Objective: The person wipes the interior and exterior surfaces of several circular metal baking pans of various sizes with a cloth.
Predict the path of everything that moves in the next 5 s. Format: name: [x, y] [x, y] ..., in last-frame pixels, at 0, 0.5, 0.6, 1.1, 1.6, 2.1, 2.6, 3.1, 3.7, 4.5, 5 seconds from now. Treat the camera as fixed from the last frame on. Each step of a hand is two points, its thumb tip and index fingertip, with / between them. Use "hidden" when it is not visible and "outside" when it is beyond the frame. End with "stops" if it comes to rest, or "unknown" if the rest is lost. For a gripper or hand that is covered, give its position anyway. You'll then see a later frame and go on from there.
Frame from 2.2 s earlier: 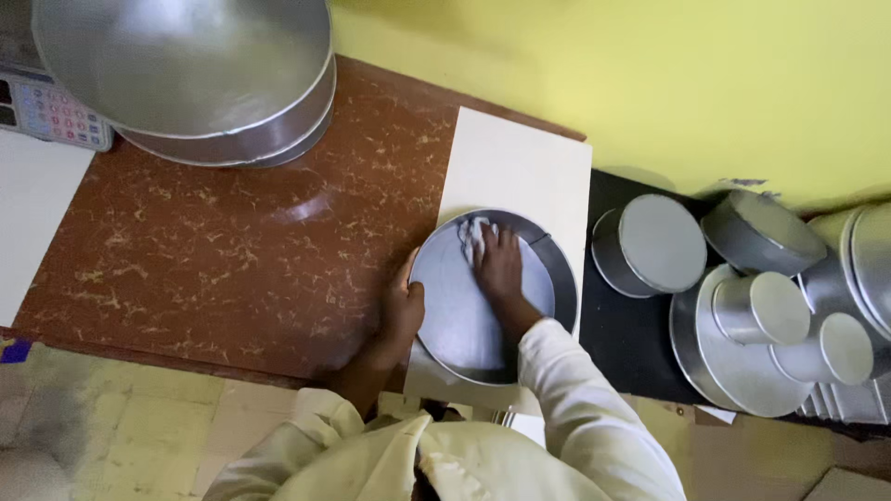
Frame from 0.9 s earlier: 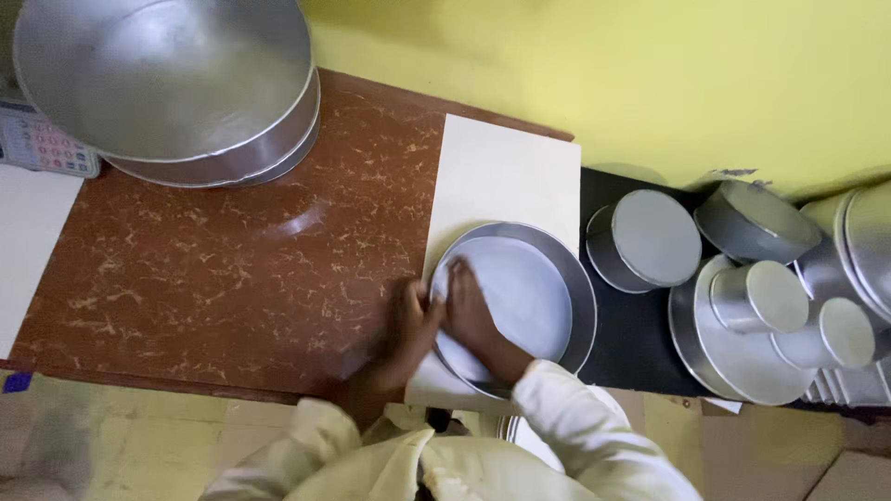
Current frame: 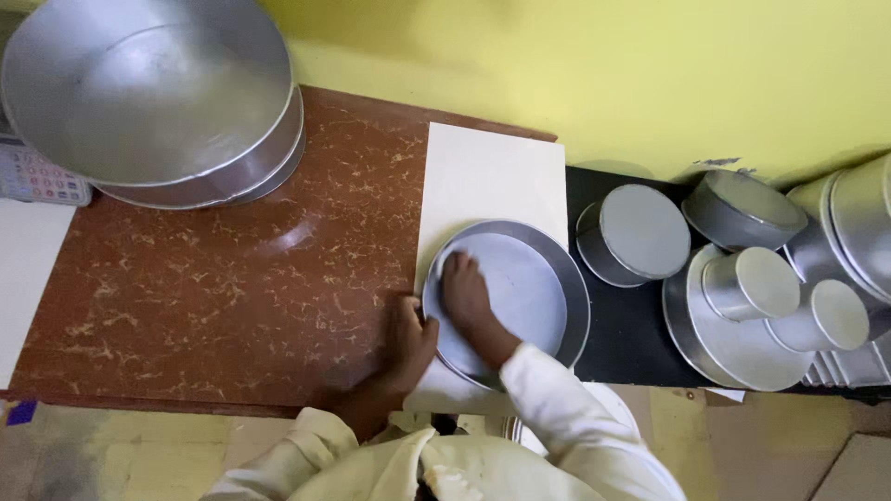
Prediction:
wide round grey baking pan: [505, 305] [501, 308] [503, 307] [502, 307] [510, 306] [516, 305] [511, 316] [509, 324] [504, 320] [500, 326] [497, 329]
small white cloth: [451, 260] [455, 252] [457, 249] [467, 247] [477, 244] [458, 252] [440, 287] [438, 291] [451, 275] [504, 398] [433, 352]
left hand: [430, 321]/[419, 305] [425, 305]/[422, 264] [425, 306]/[425, 265] [421, 309]/[423, 268] [434, 312]/[430, 269] [452, 349]/[433, 306] [433, 311]/[427, 301] [434, 298]/[425, 263] [426, 298]/[435, 261] [431, 281]/[448, 250] [430, 306]/[424, 260]
right hand: [447, 277]/[453, 258] [441, 260]/[472, 238] [434, 262]/[467, 239] [465, 256]/[467, 244] [475, 249]/[479, 237] [458, 264]/[465, 240] [434, 302]/[437, 285] [427, 320]/[430, 296] [447, 282]/[443, 269] [497, 430]/[503, 399] [415, 361]/[424, 340]

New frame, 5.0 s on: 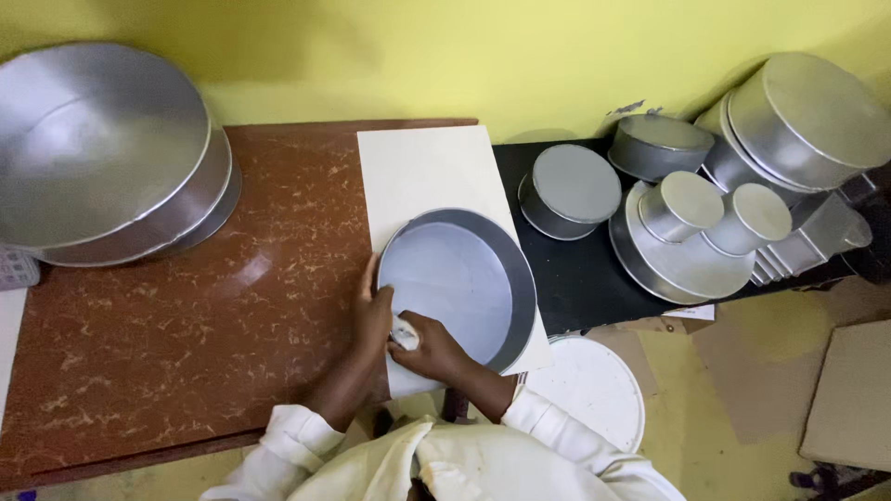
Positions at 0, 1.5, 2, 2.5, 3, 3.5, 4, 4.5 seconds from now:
wide round grey baking pan: [455, 295] [474, 271] [450, 259] [456, 265] [452, 287] [462, 272] [468, 280] [470, 286]
small white cloth: [404, 333] [433, 348] [416, 345] [426, 343] [493, 298] [483, 276] [540, 246] [563, 232]
left hand: [388, 289]/[372, 250] [433, 295]/[434, 245] [405, 299]/[405, 251] [393, 286]/[394, 231] [428, 327]/[402, 306] [460, 271]/[441, 291] [436, 281]/[402, 308] [388, 272]/[395, 276]
right hand: [388, 345]/[393, 325] [421, 354]/[429, 324] [399, 350]/[403, 325] [423, 366]/[420, 332] [480, 327]/[498, 283] [471, 283]/[474, 258] [536, 240]/[526, 217] [564, 221]/[554, 212]

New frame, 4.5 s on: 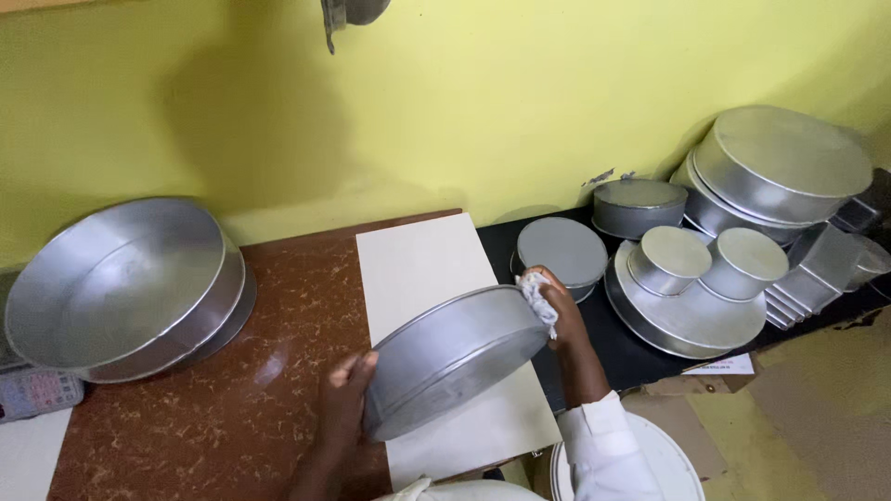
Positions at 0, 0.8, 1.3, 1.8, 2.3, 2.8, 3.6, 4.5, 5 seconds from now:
wide round grey baking pan: [454, 362] [430, 374] [439, 371] [454, 369] [447, 335] [461, 367] [435, 349] [445, 364] [437, 359]
small white cloth: [537, 299] [485, 309] [462, 292] [422, 329] [429, 418] [538, 287] [517, 293] [539, 285] [429, 356]
left hand: [374, 357]/[383, 360] [346, 334]/[371, 355] [357, 332]/[378, 350] [367, 337]/[390, 354] [381, 332]/[398, 331] [366, 367]/[373, 408] [402, 374]/[363, 408] [352, 376]/[331, 420] [389, 356]/[390, 392]
right hand: [537, 289]/[527, 282] [486, 296]/[490, 281] [455, 284]/[463, 261] [439, 314]/[424, 305] [421, 430]/[418, 403] [529, 280]/[516, 275] [505, 289]/[503, 272] [532, 279]/[523, 268] [422, 381]/[415, 332]

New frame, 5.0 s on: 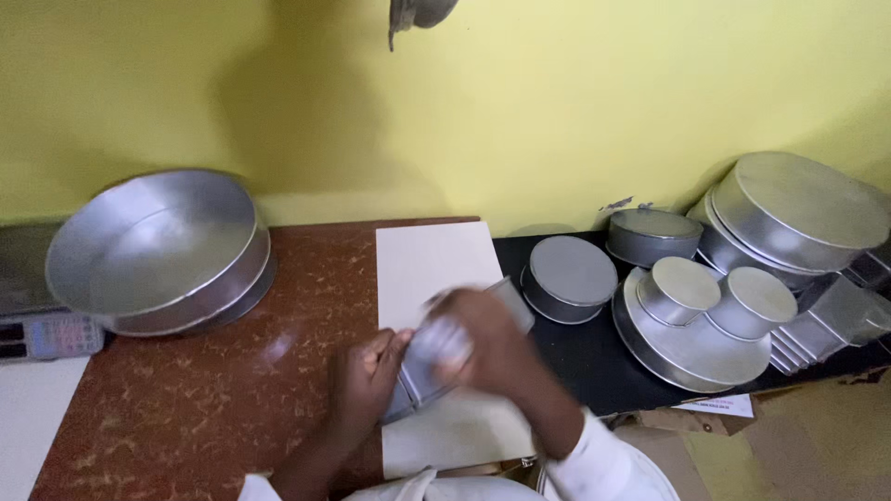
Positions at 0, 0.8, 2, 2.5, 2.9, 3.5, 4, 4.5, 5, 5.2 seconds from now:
wide round grey baking pan: [443, 355] [447, 330] [160, 247] stops
smaller deep grey baking pan: [569, 278] [569, 278] [569, 278] [569, 278] [569, 278] [587, 243] [483, 339] [437, 362] stops
small white cloth: [441, 341] [427, 344] [568, 373] [600, 379] [596, 341] [618, 307] [555, 327] [414, 347] [412, 349] [406, 348]
left hand: [403, 336]/[399, 372] [359, 311]/[376, 311] [218, 265]/[209, 279] [376, 241]/[364, 258] [540, 262]/[522, 256] [547, 215]/[532, 210] [433, 329]/[435, 291] [384, 373]/[376, 337] [383, 371]/[379, 334] [390, 374]/[379, 338]
right hand: [432, 364]/[431, 316] [408, 333]/[420, 307] [577, 357]/[581, 353] [615, 354]/[613, 359] [597, 311]/[603, 328] [616, 280]/[629, 279] [549, 324]/[546, 312] [408, 363]/[414, 329] [416, 351]/[416, 346] [419, 348]/[411, 338]

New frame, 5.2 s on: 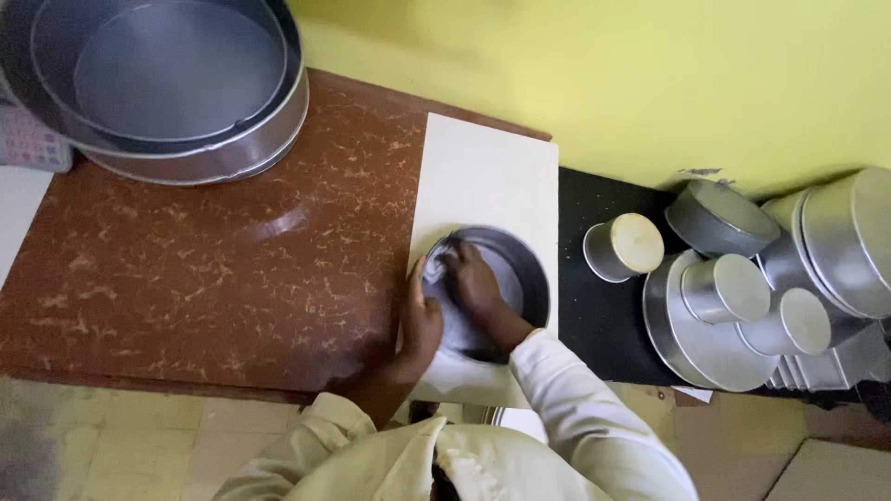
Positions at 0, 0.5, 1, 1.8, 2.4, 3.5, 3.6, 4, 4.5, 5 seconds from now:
smaller deep grey baking pan: [483, 294] [488, 301] [494, 292] [493, 291] [498, 297] [528, 285] [515, 279] [515, 279] [517, 293] [524, 290]
small white cloth: [439, 264] [477, 264] [454, 258] [462, 331] [456, 338] hidden hidden hidden [458, 345] [477, 332]
left hand: [429, 299]/[424, 256] [429, 280]/[439, 246] [437, 289]/[438, 260] [434, 273]/[446, 238] [462, 314]/[439, 274] [497, 304]/[531, 254] [504, 299]/[532, 244] [490, 303]/[499, 245] [492, 316]/[521, 257] [502, 309]/[528, 255]
right hand: [452, 268]/[447, 256] [481, 275]/[481, 263] [455, 262]/[454, 255] [456, 337]/[462, 327] [446, 343]/[456, 340] [473, 333]/[473, 314] [421, 337]/[433, 312] [439, 319]/[448, 313] [441, 349]/[453, 313] [463, 348]/[478, 309]

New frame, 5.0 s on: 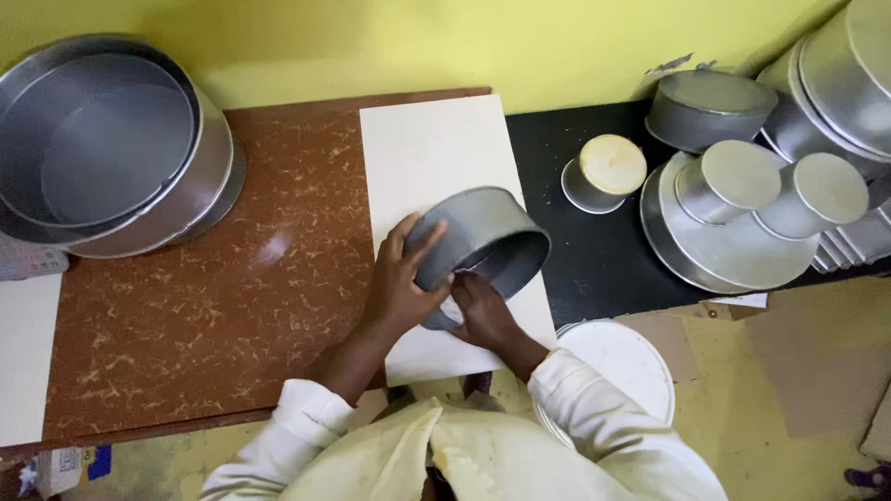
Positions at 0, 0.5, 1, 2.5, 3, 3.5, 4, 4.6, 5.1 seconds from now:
smaller deep grey baking pan: [476, 255] [460, 252] [478, 255] [471, 250] [485, 246] [487, 240] [487, 240] [491, 235] [494, 226]
small white cloth: [451, 308] [432, 318] [433, 316] [458, 228] [468, 279] [465, 301] [464, 305] [467, 302] [468, 296]
left hand: [445, 280]/[445, 222] [429, 284]/[414, 232] [434, 282]/[447, 230] [442, 259]/[445, 210] [452, 257]/[460, 205] [469, 243]/[478, 196] [474, 262]/[452, 201] [461, 266]/[468, 211] [466, 246]/[470, 188]
right hand: [443, 327]/[445, 285] [415, 321]/[417, 295] [421, 323]/[424, 284] [463, 238]/[457, 221] [464, 283]/[462, 271] [468, 325]/[455, 296] [462, 317]/[451, 286] [459, 318]/[453, 293] [468, 279]/[449, 275]

